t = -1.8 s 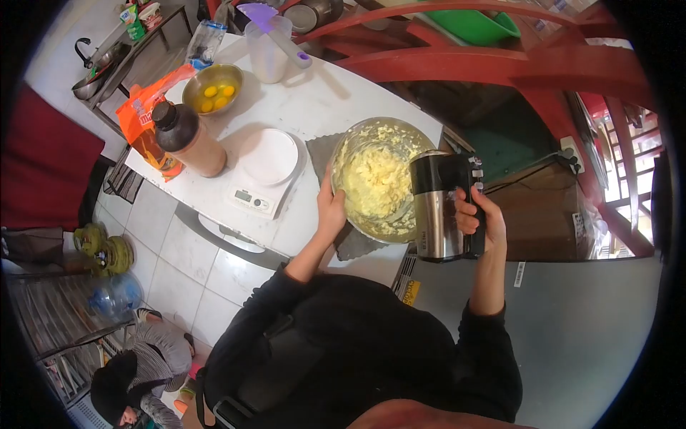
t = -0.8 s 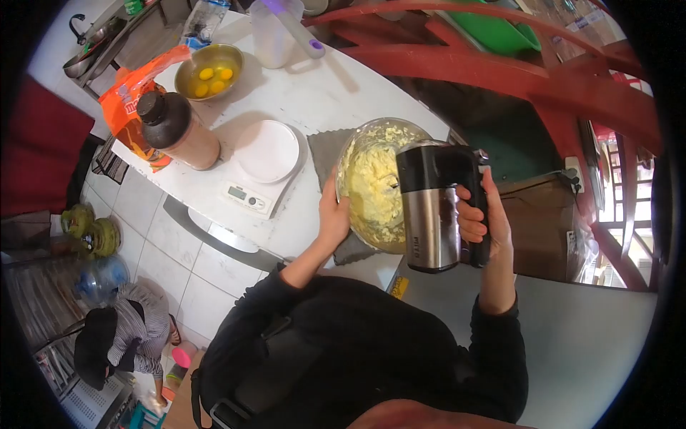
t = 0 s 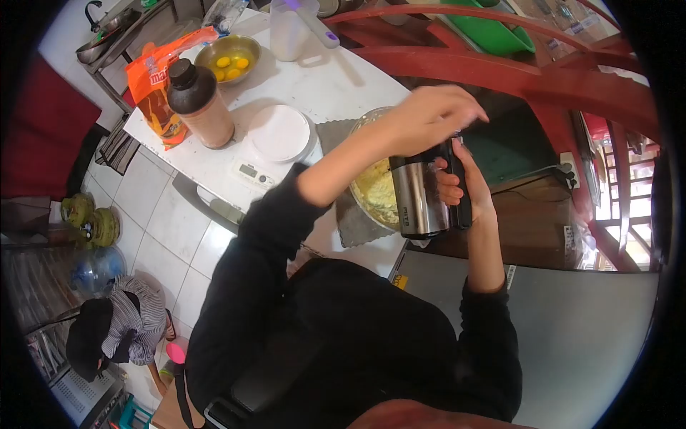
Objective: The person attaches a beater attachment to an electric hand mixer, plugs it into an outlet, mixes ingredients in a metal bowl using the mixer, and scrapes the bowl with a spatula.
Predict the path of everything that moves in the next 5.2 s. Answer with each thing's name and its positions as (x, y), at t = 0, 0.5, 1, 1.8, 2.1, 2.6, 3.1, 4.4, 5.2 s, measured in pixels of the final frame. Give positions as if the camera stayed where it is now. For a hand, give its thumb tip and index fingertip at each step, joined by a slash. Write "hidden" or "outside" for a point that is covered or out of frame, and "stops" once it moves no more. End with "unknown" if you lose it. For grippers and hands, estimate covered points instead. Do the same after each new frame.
black and silver electric hand mixer: (424, 188) (434, 176) (447, 183) (419, 161) (452, 180) (440, 181) (440, 181) (417, 174) (444, 193)
large metal mixing bowl of batter: (391, 172) (398, 159) (405, 163) (401, 162) (402, 161) (402, 163) stops
left hand: (472, 113)/(479, 117) (357, 153)/(357, 134) (363, 141)/(365, 129) (358, 147)/(359, 136) (358, 146)/(358, 134) (359, 147)/(358, 133) (359, 147)/(358, 134) (359, 154)/(359, 140) (360, 155)/(360, 141)
right hand: (458, 141)/(444, 164) (460, 144)/(452, 167) (482, 153)/(472, 173) (447, 134)/(435, 156) (481, 156)/(472, 175) (471, 155)/(460, 174) (477, 155)/(470, 173) (455, 157)/(439, 178) (479, 175)/(465, 191)

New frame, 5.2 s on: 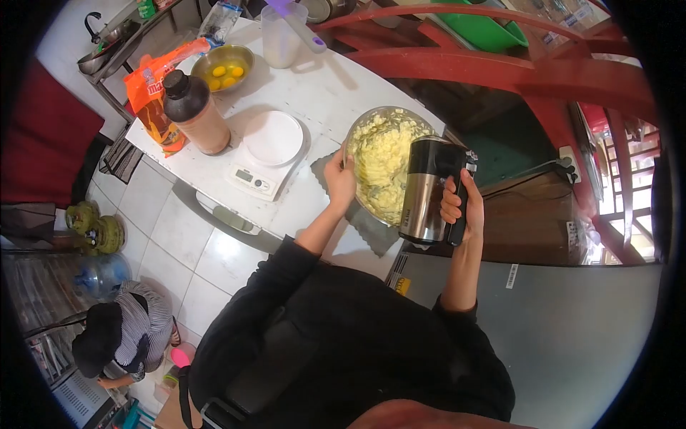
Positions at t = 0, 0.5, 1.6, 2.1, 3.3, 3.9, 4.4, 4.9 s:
black and silver electric hand mixer: (434, 190) (410, 157) (435, 159) (432, 204) (479, 183) (447, 147) (424, 141) (424, 158)
right hand: (469, 170)/(455, 187) (432, 134)/(421, 154) (460, 130)/(451, 148) (476, 179)/(465, 202) (526, 171)/(509, 189) (482, 101)/(473, 123) (452, 92)/(440, 115) (456, 120)/(450, 145)

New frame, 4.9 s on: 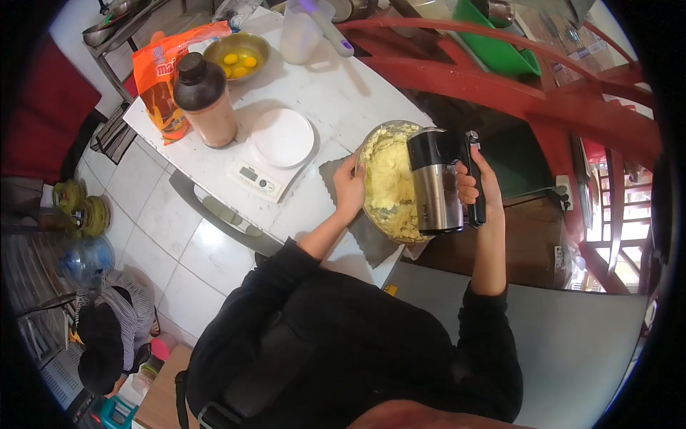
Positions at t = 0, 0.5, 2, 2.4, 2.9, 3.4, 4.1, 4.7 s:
black and silver electric hand mixer: (439, 179) (445, 175) (434, 188) (429, 195) (454, 182) (452, 221) (469, 224) (447, 220)
large metal mixing bowl of batter: (404, 181) (405, 180) (407, 184) (408, 184) (410, 185) (412, 186) (414, 191) (426, 187)
left hand: (363, 164)/(363, 148) (363, 166)/(363, 150) (363, 166)/(362, 152) (364, 166)/(362, 152) (364, 164)/(363, 150) (364, 172)/(363, 157) (358, 152)/(359, 148) (361, 209)/(355, 217)
right hand: (475, 146)/(467, 170) (484, 144)/(476, 163) (475, 156)/(464, 180) (474, 172)/(460, 196) (491, 161)/(473, 183) (491, 203)/(475, 223) (512, 206)/(496, 228) (491, 204)/(474, 231)

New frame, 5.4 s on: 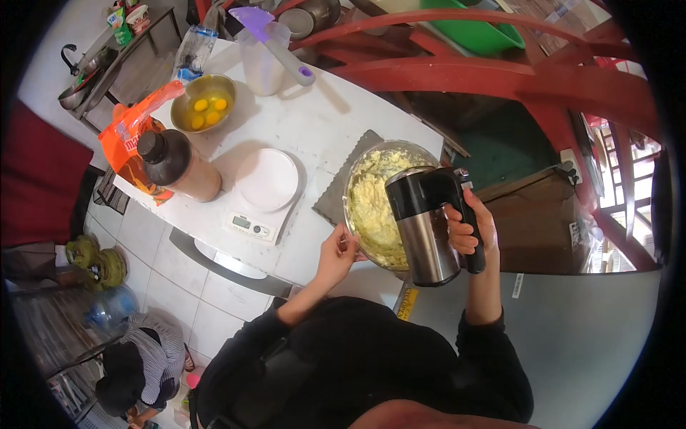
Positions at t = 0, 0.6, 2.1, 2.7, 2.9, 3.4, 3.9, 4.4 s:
black and silver electric hand mixer: (428, 223) (405, 235) (427, 237) (459, 250) (477, 268) (494, 315) (492, 328) (477, 331)
large metal mixing bowl of batter: (397, 204) (391, 206) (396, 208) (396, 211) (396, 212) (384, 229) (380, 227) (376, 224)
left hand: (357, 237)/(354, 240) (357, 237)/(351, 240) (364, 245)/(357, 247) (364, 247)/(357, 250) (363, 248)/(356, 251) (345, 270)/(338, 272) (342, 271)/(337, 275) (339, 267)/(335, 268)
right hand: (469, 187)/(461, 215) (461, 204)/(449, 232) (458, 205)/(445, 227) (492, 204)/(478, 227) (508, 215)/(491, 238) (531, 235)/(514, 265) (528, 241)/(511, 275) (514, 238)/(499, 275)

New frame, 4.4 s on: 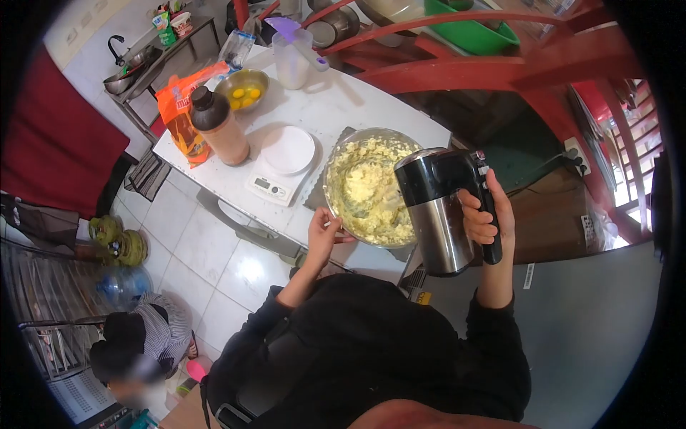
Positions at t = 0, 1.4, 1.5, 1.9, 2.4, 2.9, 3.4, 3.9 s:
black and silver electric hand mixer: (442, 208) (491, 170) (502, 159) (461, 129) (444, 125) stops
left hand: (340, 218)/(336, 219) (328, 207)/(301, 184) (319, 200)/(290, 181) (295, 189)/(275, 184) (293, 190)/(277, 186) (271, 177)/(262, 169) unknown
right hand: (491, 169)/(479, 201) (522, 200)/(529, 186) (521, 195)/(531, 180) (470, 157)/(483, 145) (457, 150)/(457, 144) (501, 150)/(517, 145) unknown

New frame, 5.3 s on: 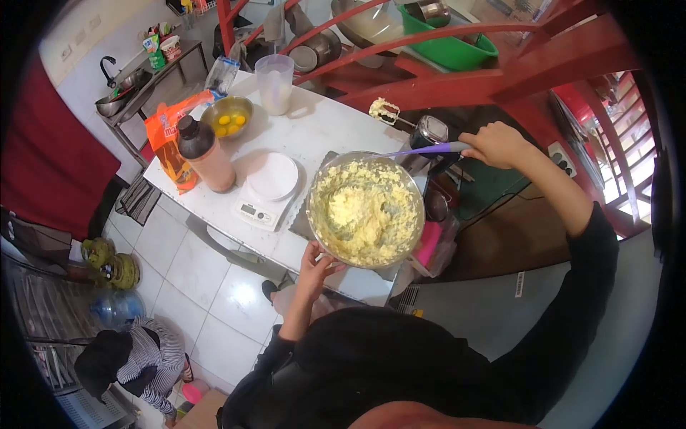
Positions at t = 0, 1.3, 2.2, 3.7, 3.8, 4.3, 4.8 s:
purple spatula with grey handle: (423, 150) (425, 259) (367, 271) (269, 172) (264, 161) (290, 136) (356, 173)
left hand: (333, 256)/(327, 247) (343, 261)/(333, 252) (303, 195)/(309, 199) (307, 218)/(302, 216) (309, 222)/(304, 219) (303, 228)/(298, 222) (304, 233)/(299, 227)
right hand: (467, 153)/(468, 142) (440, 273)/(454, 290) (384, 282)/(383, 302) (294, 198)/(297, 202) (291, 185)/(293, 189) (336, 145)/(322, 149) (411, 194)/(397, 196)

